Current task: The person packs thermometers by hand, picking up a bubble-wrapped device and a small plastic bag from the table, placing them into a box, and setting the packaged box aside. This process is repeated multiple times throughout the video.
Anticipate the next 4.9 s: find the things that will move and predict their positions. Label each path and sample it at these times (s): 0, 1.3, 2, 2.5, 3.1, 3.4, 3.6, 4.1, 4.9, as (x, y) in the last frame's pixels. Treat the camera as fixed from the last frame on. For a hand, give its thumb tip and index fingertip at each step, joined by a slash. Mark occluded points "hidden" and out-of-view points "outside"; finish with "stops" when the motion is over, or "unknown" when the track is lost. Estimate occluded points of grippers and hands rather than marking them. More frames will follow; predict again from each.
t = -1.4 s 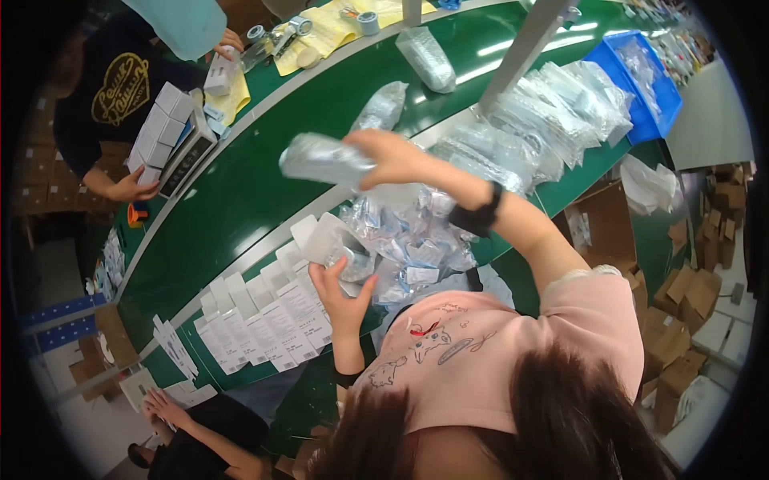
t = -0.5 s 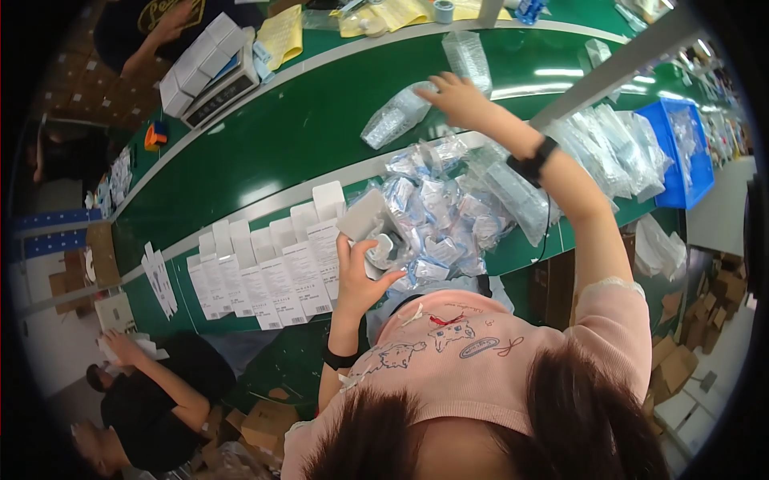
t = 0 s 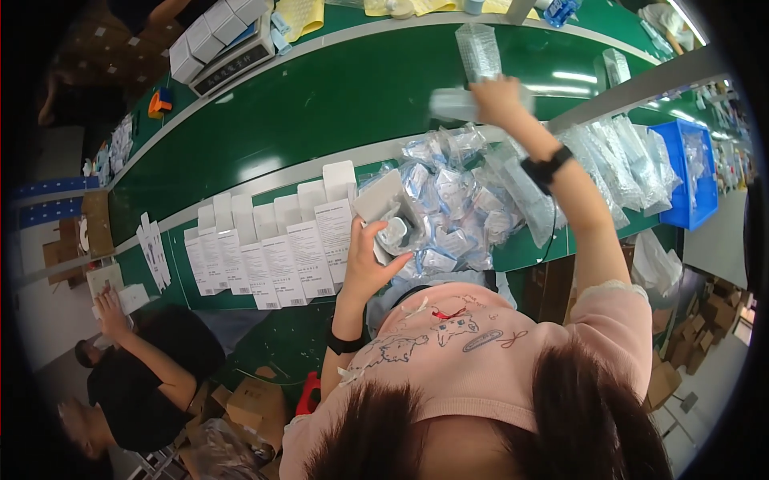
white carton: (389, 218) (386, 210) (367, 176) (304, 41) (276, 87) stops
white carton: (335, 236) (335, 236) (348, 235) (339, 214) (356, 186) (391, 211) (401, 221) (418, 196) (392, 211)
bubble-wrapped thermometer: (471, 104) (347, 126) stops
bubble-wrapped thermometer: (479, 53) (479, 53) (479, 53) (479, 53) (427, 52) (385, 92) (387, 123) (418, 182) (393, 209)
small plastic accessory bag: hidden (394, 184) (392, 160) (337, 48) hidden hidden hidden hidden hidden
left hand: (408, 254)/(384, 223) (391, 183)/(385, 178) (350, 225)/(332, 205) (343, 220)/(304, 192) (372, 197)/(337, 156) (406, 194)/(346, 156) (411, 210)/(349, 180) (433, 228)/(383, 198) (381, 214)/(373, 203)
right hand: (486, 113)/(479, 94) (422, 213)/(412, 206) (407, 197)/(414, 115) (348, 80)/(351, 23) (422, 22)/(434, 12) (398, 53)/(418, 34) (390, 100)/(404, 64) (426, 168)/(414, 139) (451, 173)/(441, 161)

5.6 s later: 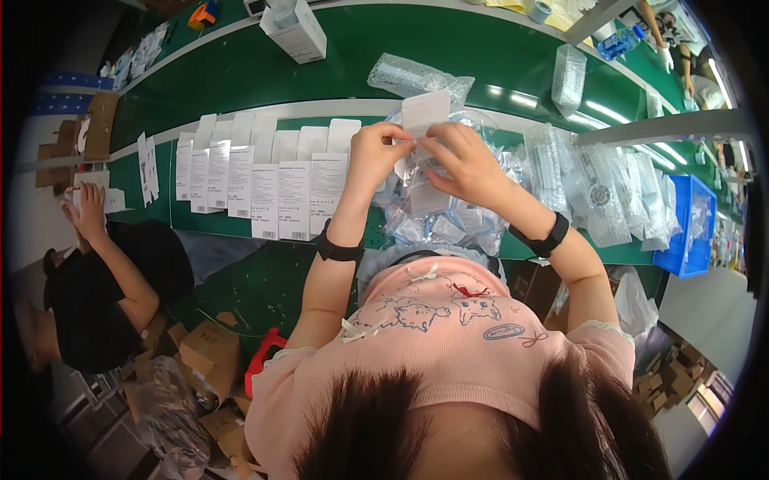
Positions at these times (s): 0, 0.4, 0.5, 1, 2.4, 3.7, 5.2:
white carton: (425, 162) (429, 153) (430, 136) (451, 5) (362, 20) stops
white carton: (328, 190) (328, 190) (328, 190) (347, 195) (369, 199) (334, 164) (407, 76)
white carton: (294, 198) (294, 198) (294, 198) (294, 198) (294, 198) (294, 198) (306, 181)
bubble-wrapped thermometer: (419, 79) (419, 79) (419, 79) (419, 79) (391, 92) (345, 167) hidden
bubble-wrapped thermometer: (426, 156) (426, 153) (429, 132) outside hidden hidden hidden
small plastic accessory bag: (418, 154) (425, 150) (429, 129) hidden hidden hidden hidden
left hand: (408, 150)/(407, 140) (408, 150)/(402, 135) (383, 154)/(364, 130) (359, 190)/(329, 155) (388, 188)/(343, 146) (351, 193)/(308, 181) (325, 174)/(302, 148)
right hand: (435, 181)/(424, 164) (433, 176)/(449, 100) (436, 156)/(461, 76) (455, 6)/outside outside/(389, 6) (369, 113)/(360, 91) (403, 105)/(443, 49)

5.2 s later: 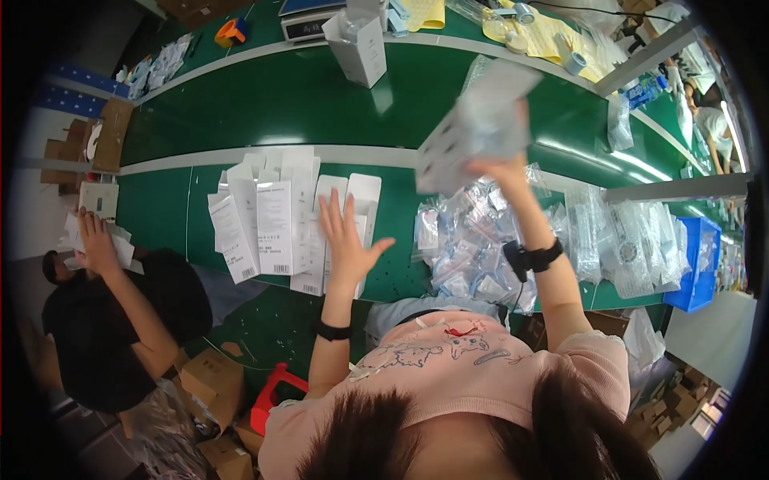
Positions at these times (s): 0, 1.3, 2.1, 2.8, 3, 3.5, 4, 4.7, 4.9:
white carton: (471, 134) (460, 68) stops
white carton: (353, 234) (411, 175) (404, 194) (381, 205) (378, 201) (479, 154) (540, 22) (417, 80) (417, 80)
white carton: (310, 252) (310, 252) (310, 252) (310, 252) (310, 252) (326, 227) (382, 236) (389, 234) (397, 222)
bubble-wrapped thermometer: (479, 72) (475, 106) (413, 195) hidden hidden hidden hidden hidden hidden
bubble-wrapped thermometer: (619, 121) (619, 121) (619, 121) (619, 121) (619, 121) (619, 121) (619, 121) (539, 88) (534, 92)
small plastic accessory bag: (490, 130) hidden (480, 75) stops
small plastic accessory bag: hidden hidden (520, 186) (382, 220) (384, 211) (474, 153) (529, 35) (500, 35) (500, 35)
left hand: (377, 229)/(355, 200) (422, 215)/(393, 181) (419, 226)/(373, 213) (373, 207)/(365, 207) (372, 206)/(367, 209) (343, 228)/(321, 202) (394, 243)/(384, 210) (397, 217)/(377, 184) (406, 218)/(381, 174)
right hand: (470, 167)/(505, 108) (496, 85)/(509, 66) (510, 181)/(515, 168) (413, 223)/(409, 220) (416, 238)/(404, 228) (464, 184)/(496, 124) (513, 52)/(548, 38) (533, 76)/(549, 66) (549, 86)/(554, 68)

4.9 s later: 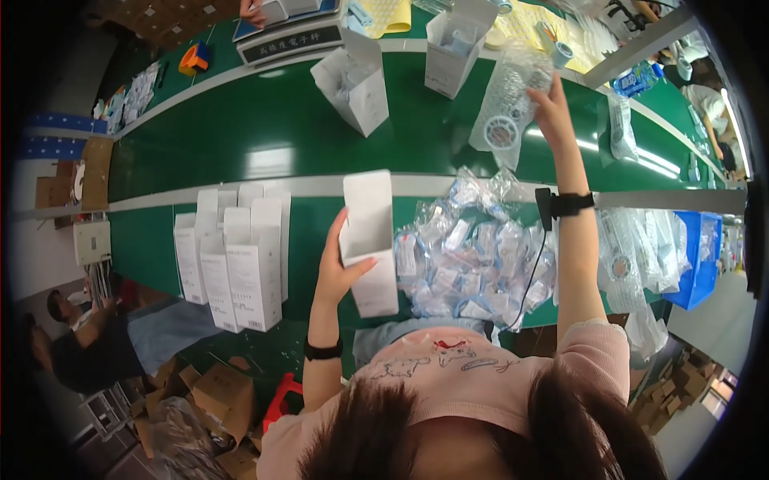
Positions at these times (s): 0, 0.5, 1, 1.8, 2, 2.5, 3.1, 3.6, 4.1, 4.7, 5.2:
white carton: (370, 254) (419, 275) (384, 231) (363, 214) (367, 205) (370, 209) (376, 206) (376, 221) (372, 203) (444, 72) (418, 83)
white carton: (251, 282) (251, 282) (251, 282) (251, 282) (251, 282) (251, 282) (251, 282) (268, 268) (308, 268) (365, 235) (379, 255)
white carton: hidden hidden hidden hidden hidden hidden hidden (261, 195) (289, 197) (309, 260) (309, 260)
white carton: (219, 289) (219, 289) (219, 289) (219, 289) (219, 289) (219, 289) (219, 289) (231, 277) (267, 280) stops
white carton: (189, 262) (189, 262) (189, 262) (189, 262) (189, 262) (189, 262) (189, 262) (198, 251) (225, 252) stops
bubble-wrapped thermometer: (509, 106) (427, 372) (390, 295) (353, 259) hidden hidden hidden hidden hidden hidden hidden
bubble-wrapped thermometer: (621, 127) (621, 127) (621, 127) (621, 127) (621, 127) (621, 127) (621, 127) (621, 127) (621, 127) (621, 127) (518, 97)
small plastic accessory bag: hidden hidden hidden (441, 161) (369, 204) (369, 218) (381, 206) (379, 220) (376, 210) (445, 65) (420, 79)
left hand: (375, 256)/(346, 211) (427, 284)/(388, 250) (400, 275)/(340, 250) (342, 242)/(334, 243) (340, 231)/(335, 230) (340, 233)/(334, 232) (231, 253)/(214, 239) (184, 236)/(204, 239) (225, 248)/(195, 241) (390, 294)/(365, 250) (377, 238)/(356, 216)
right hand: (530, 89)/(536, 66) (512, 159)/(490, 115) (431, 268)/(416, 229) (430, 221)/(439, 182) (373, 257)/(358, 244) (367, 271)/(352, 263) (370, 277)/(368, 261) (377, 274)/(357, 264) (369, 256)/(377, 179) (432, 93)/(475, 46) (513, 80)/(531, 65)

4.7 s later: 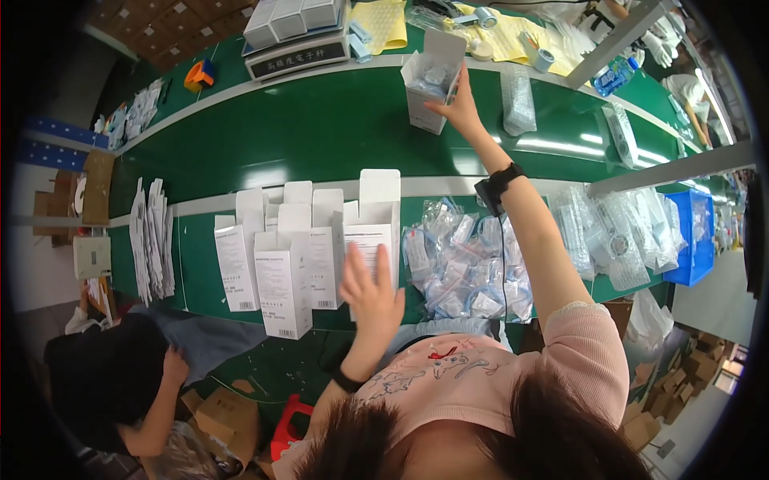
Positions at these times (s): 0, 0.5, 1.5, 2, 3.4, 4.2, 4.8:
white carton: (430, 86) (406, 99) (406, 99) (406, 99) hidden hidden hidden
white carton: (371, 240) (385, 258) (442, 295) (371, 222) (373, 217) (376, 215) (389, 198)
bubble-wrapped thermometer: (518, 101) (499, 103) (481, 188) (374, 219) hidden hidden hidden
small plastic accessory bag: (430, 80) (407, 96) (407, 96) hidden hidden hidden hidden
small plastic accessory bag: hidden (496, 188) (496, 188) (496, 188) (373, 236) (379, 232) (396, 204)
left hand: (401, 293)/(376, 250) (382, 244)/(360, 225) (444, 285)/(402, 224) (401, 252)/(345, 232) (363, 226)/(356, 226) (365, 226)/(359, 226) (398, 241)/(386, 229)
right hand: (423, 104)/(458, 58) (493, 89)/(509, 72) (522, 145)/(490, 110) (486, 175)/(483, 144) (388, 273)/(382, 257) (399, 258)/(385, 244) (394, 240)/(405, 161)

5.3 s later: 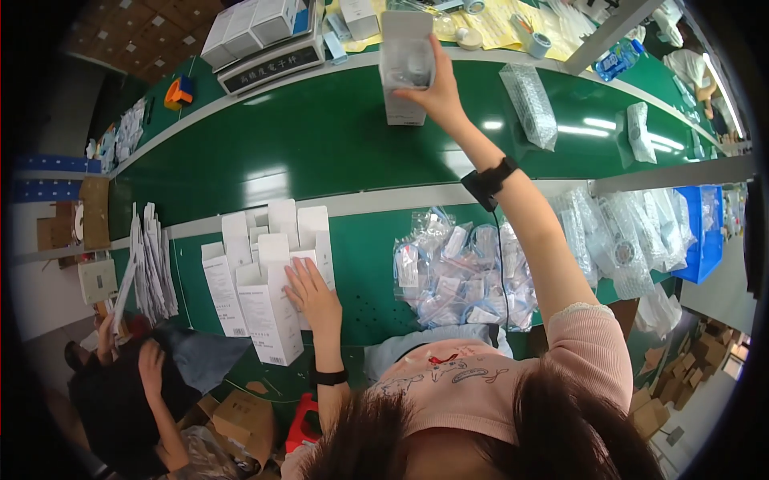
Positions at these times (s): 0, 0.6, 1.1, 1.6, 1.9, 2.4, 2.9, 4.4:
white carton: (406, 74) (369, 100) (369, 100) (369, 100) (369, 100) (369, 100) (369, 100) hidden
white carton: (314, 264) (354, 274) (389, 256) (390, 253) (367, 220) (349, 242) (350, 235) (432, 106)
white carton: (269, 317) (269, 317) (269, 317) (269, 317) (269, 317) (269, 317) (269, 317) (361, 294)
bubble-wrapped thermometer: (530, 106) (513, 107) (453, 195) (409, 287) (367, 299) (351, 298) hidden hidden
bubble-wrapped thermometer: (640, 132) (640, 132) (640, 132) (640, 132) (640, 132) (640, 132) (640, 132) (572, 118)
small plastic accessory bag: hidden hidden hidden hidden hidden (462, 214) (353, 242) (432, 100)
left hand: (332, 285)/(308, 261) (351, 268)/(328, 241) (394, 283)/(355, 238) (411, 287)/(362, 266) (389, 278)/(327, 267) (364, 289)/(322, 279) (331, 266)/(324, 267) (356, 281)/(335, 257)
right hand: (392, 99)/(434, 37) (501, 95)/(514, 65) (471, 137)/(474, 102) (423, 202)/(475, 160) (398, 249)/(394, 215) (460, 235)/(455, 222) (374, 287)/(363, 281) (551, 118)/(569, 91)

